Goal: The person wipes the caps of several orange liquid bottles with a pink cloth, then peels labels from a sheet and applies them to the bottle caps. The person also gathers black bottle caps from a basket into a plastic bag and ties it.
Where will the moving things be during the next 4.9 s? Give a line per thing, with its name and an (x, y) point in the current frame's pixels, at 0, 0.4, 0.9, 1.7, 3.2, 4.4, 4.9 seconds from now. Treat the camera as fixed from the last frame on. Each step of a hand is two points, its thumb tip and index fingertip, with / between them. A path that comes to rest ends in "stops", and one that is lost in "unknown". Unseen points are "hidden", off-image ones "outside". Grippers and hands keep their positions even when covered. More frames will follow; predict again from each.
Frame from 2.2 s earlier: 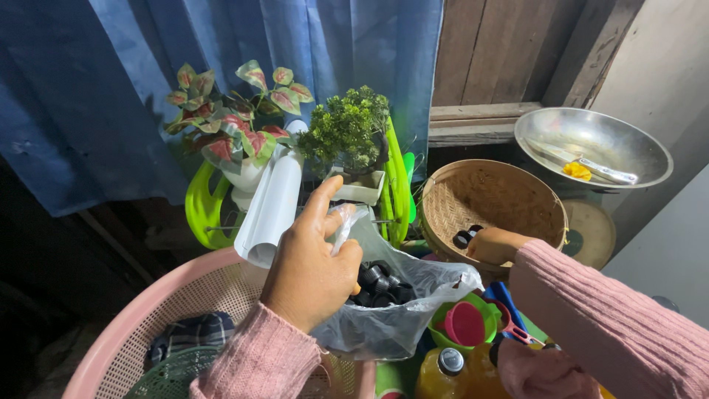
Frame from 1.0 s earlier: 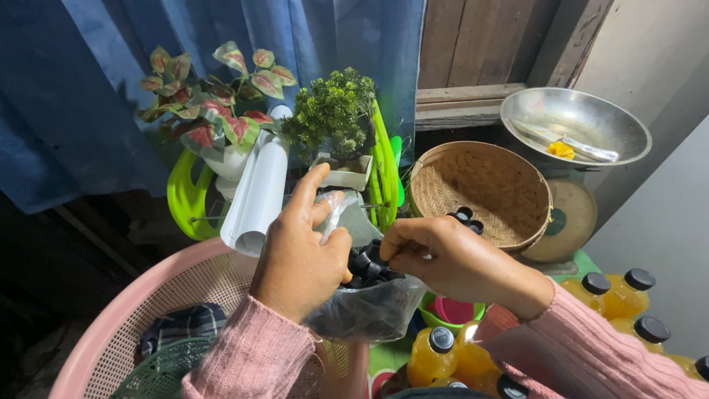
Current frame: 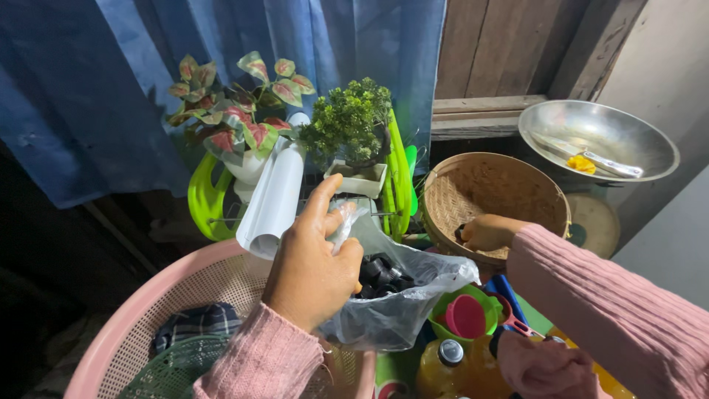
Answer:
black bottle cap: (462, 234) (457, 223) (445, 199) hidden hidden hidden hidden
right hand: (471, 249)/(469, 243) (468, 255)/(468, 252) (461, 202)/(452, 204) (406, 273)/(392, 268) (462, 223)/(460, 212) (452, 220)/(448, 217) (466, 250)/(468, 245)

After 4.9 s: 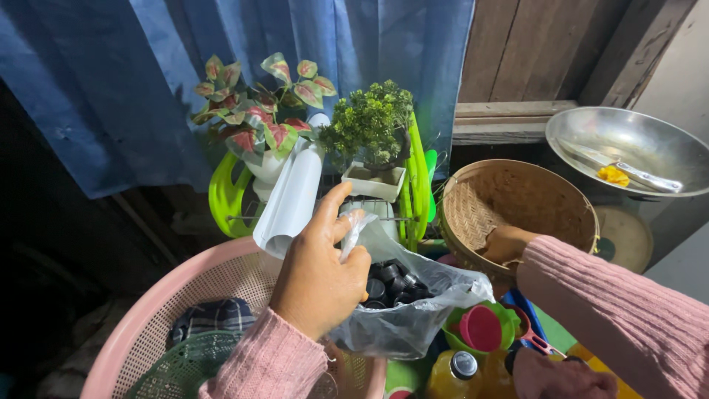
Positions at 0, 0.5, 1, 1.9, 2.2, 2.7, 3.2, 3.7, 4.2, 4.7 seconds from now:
clear plastic bag of black caps: (399, 297) (395, 293) (385, 301) (388, 299) (383, 302) (377, 304) (323, 375) (303, 385) (289, 394) (288, 397)
left hand: (356, 254)/(350, 181) (358, 251)/(346, 179) (357, 254)/(347, 179) (345, 262)/(343, 194) (328, 252)/(335, 213) (299, 237)/(290, 255) (362, 293)/(364, 274) (337, 312)/(350, 309) (324, 301)/(333, 310) (324, 324)/(305, 315)
right hand: (481, 257)/(483, 252) (472, 217)/(472, 209) (407, 288)/(390, 268) (468, 307)/(447, 279) (469, 323)/(434, 279) (457, 241)/(445, 236) (316, 233)/(298, 224) (321, 275)/(318, 283) (329, 300)/(330, 311) (306, 361)/(308, 329)

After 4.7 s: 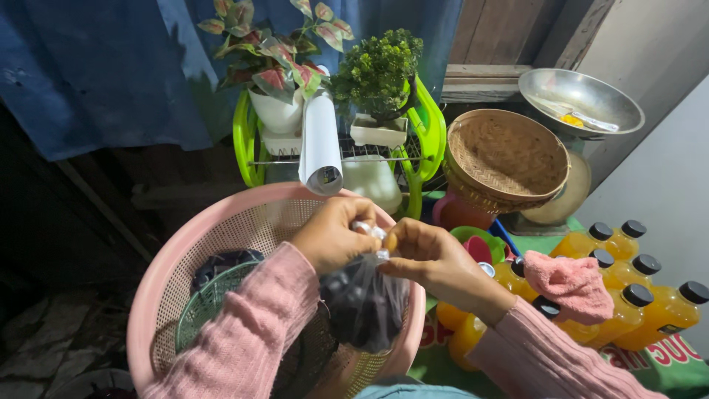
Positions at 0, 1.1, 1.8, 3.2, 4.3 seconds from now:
clear plastic bag of black caps: (366, 299) (382, 300) (376, 302) (374, 317) (381, 324)
left hand: (387, 239)/(369, 233) (366, 303)/(366, 302) (379, 258)/(394, 251) (391, 264)/(379, 262) (385, 272)/(389, 264)
right hand: (383, 265)/(377, 243) (408, 220)/(400, 228) (413, 219)/(401, 234) (402, 275)/(401, 271) (395, 271)/(384, 268)

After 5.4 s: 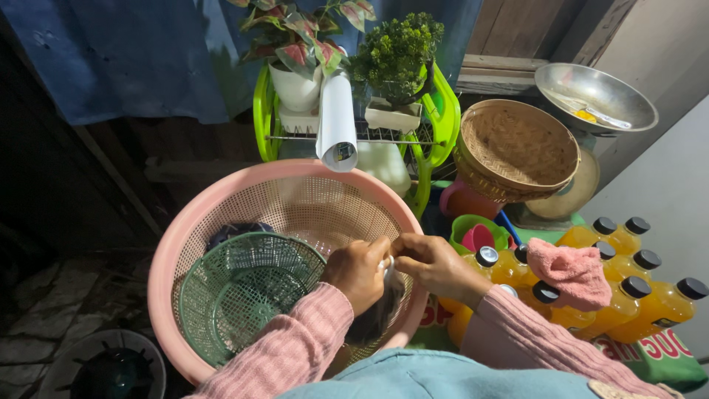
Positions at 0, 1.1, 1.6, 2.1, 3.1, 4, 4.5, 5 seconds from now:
clear plastic bag of black caps: (379, 305) (363, 296) (369, 282) (387, 233) (339, 273) (394, 226) (511, 150) (549, 108)
green mesh basket: (253, 297) (253, 297) (272, 300) (280, 293) (346, 269) (400, 228) (511, 173) (543, 126)
left hand: (384, 260)/(381, 258) (286, 242)/(263, 214) (216, 266)/(208, 251) (215, 268)/(209, 255) (289, 287)/(301, 269) (345, 226)/(347, 225) (433, 224)/(415, 208) (431, 301)/(435, 261)
right hand: (396, 265)/(391, 260) (379, 303)/(378, 257) (389, 265)/(390, 249) (414, 211)/(421, 188) (354, 252)/(357, 220) (467, 222)/(455, 209) (592, 173)/(576, 158) (584, 144)/(577, 152)

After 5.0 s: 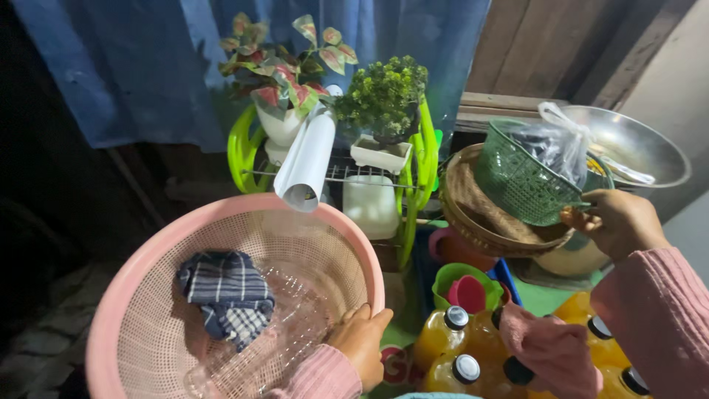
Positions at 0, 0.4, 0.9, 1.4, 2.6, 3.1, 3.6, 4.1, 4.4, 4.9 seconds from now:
clear plastic bag of black caps: (548, 153) (517, 170) (509, 196) (503, 201) stops
green mesh basket: (539, 172) (518, 187) (503, 192) (494, 193) stops
empty clear plastic bottle: (260, 346) (260, 346) (260, 346) (306, 329) (280, 333) (295, 308) (278, 302) stops
left hand: (376, 355)/(390, 311) (373, 349)/(388, 309) (387, 346)/(397, 307) (308, 319)/(308, 304) (241, 385)/(257, 341) (261, 355)/(268, 288) (286, 242)/(272, 188) (278, 261)/(269, 174) (303, 258)/(292, 165) (449, 334)/(440, 229)
right hand: (586, 195)/(580, 202) (555, 202)/(551, 206) (546, 198)/(545, 200) (473, 209)/(474, 199) outside/(257, 377) (285, 354)/(282, 324) (301, 277)/(332, 221) (299, 286)/(344, 212) (326, 282)/(375, 202) (464, 347)/(518, 264)

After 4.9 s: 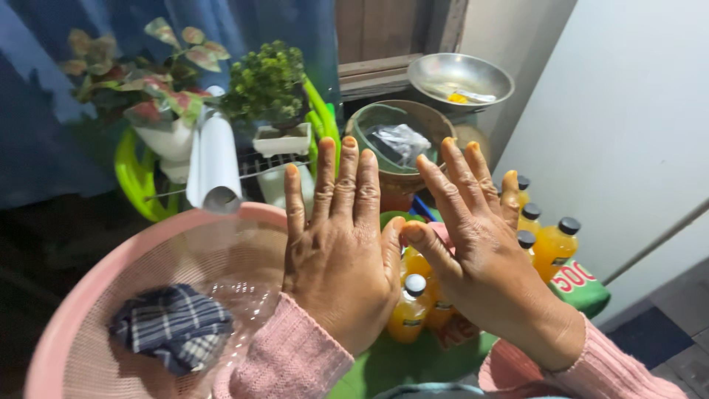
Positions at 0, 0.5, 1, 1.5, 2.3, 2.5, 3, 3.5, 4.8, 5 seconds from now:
pink cloth: (439, 235) (439, 235) (439, 235) (439, 235) (484, 253) (481, 234) (525, 187) (575, 175) (532, 190) (505, 188)
left hand: (396, 223)/(363, 151) (553, 226)/(518, 161) (577, 222)/(541, 163) (550, 191)/(517, 139) (457, 254)/(452, 241) (462, 224)/(452, 223) (489, 184)/(473, 168) (522, 230)/(495, 187) (446, 139)/(464, 141) (468, 171)/(469, 161)
right hand: (409, 230)/(425, 160) (564, 231)/(566, 166) (589, 227)/(582, 171) (570, 195)/(572, 148) (521, 215)/(518, 186) (519, 214)/(515, 187) (540, 177)/(530, 172) (600, 158)/(588, 141) (553, 201)/(528, 205) (556, 195)/(531, 199)

